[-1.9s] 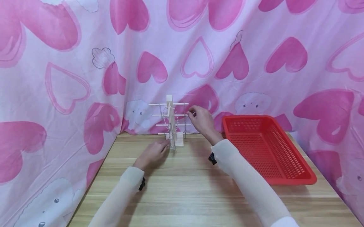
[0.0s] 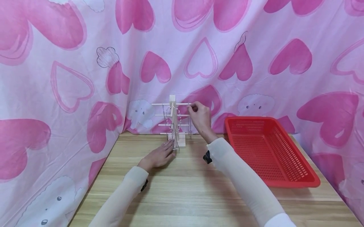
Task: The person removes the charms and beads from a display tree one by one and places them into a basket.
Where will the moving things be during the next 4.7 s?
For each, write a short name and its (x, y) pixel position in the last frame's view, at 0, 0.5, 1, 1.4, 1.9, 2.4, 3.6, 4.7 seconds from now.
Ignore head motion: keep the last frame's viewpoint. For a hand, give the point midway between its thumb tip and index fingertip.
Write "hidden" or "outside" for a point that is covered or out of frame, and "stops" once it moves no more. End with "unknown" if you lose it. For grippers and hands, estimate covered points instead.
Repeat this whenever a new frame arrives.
silver chain necklace with small charm: (190, 123) (191, 124) (197, 122) (200, 120) (207, 118) (217, 114) (240, 110) (261, 115)
right hand: (189, 107) (192, 105) (197, 102) (202, 99) (209, 95) (221, 90) (248, 84) (273, 93)

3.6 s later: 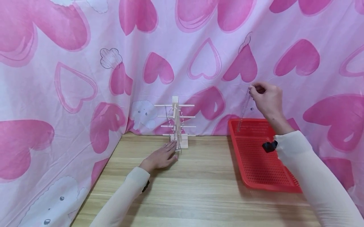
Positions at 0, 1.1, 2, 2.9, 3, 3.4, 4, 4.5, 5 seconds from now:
silver chain necklace with small charm: (244, 112) (265, 118) (271, 125) (267, 135) (267, 137) (265, 139) (264, 141) stops
right hand: (252, 86) (278, 95) (283, 105) (278, 118) (278, 119) (277, 125) (275, 131) (272, 136) (272, 138)

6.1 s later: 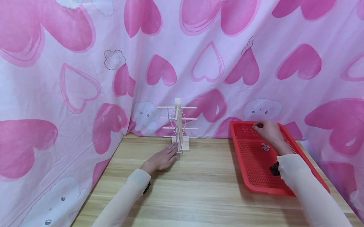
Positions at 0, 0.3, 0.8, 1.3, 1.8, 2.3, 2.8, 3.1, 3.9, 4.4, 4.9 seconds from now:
right hand: (255, 127) (245, 125) (227, 124) (206, 128) (190, 129) (181, 131) (178, 132) stops

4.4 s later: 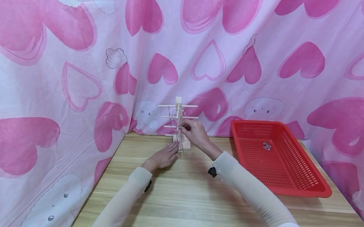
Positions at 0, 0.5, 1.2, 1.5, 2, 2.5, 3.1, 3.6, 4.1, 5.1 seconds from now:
silver chain necklace with bar pendant: (180, 142) (180, 143) (180, 143) (181, 142) (186, 140) (194, 135) (203, 129) (215, 125) (226, 121) (242, 119)
right hand: (180, 128) (179, 128) (179, 129) (180, 128) (186, 126) (196, 121) (207, 115) (219, 108) (231, 103) (251, 101)

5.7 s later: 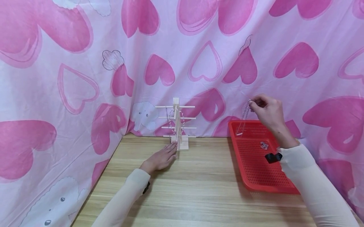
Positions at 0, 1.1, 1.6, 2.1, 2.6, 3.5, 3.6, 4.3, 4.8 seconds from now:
silver chain necklace with bar pendant: (245, 119) (247, 124) (245, 130) (243, 135) (241, 139) (241, 141) stops
right hand: (252, 101) (254, 109) (252, 116) (250, 123) (246, 128) (246, 136) stops

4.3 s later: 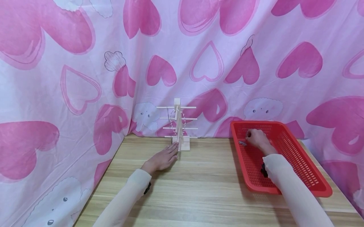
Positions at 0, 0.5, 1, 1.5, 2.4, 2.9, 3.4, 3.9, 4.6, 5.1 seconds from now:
right hand: (248, 139) (248, 137) (243, 129) (236, 123) (212, 121) (197, 121) (187, 117) (181, 114) stops

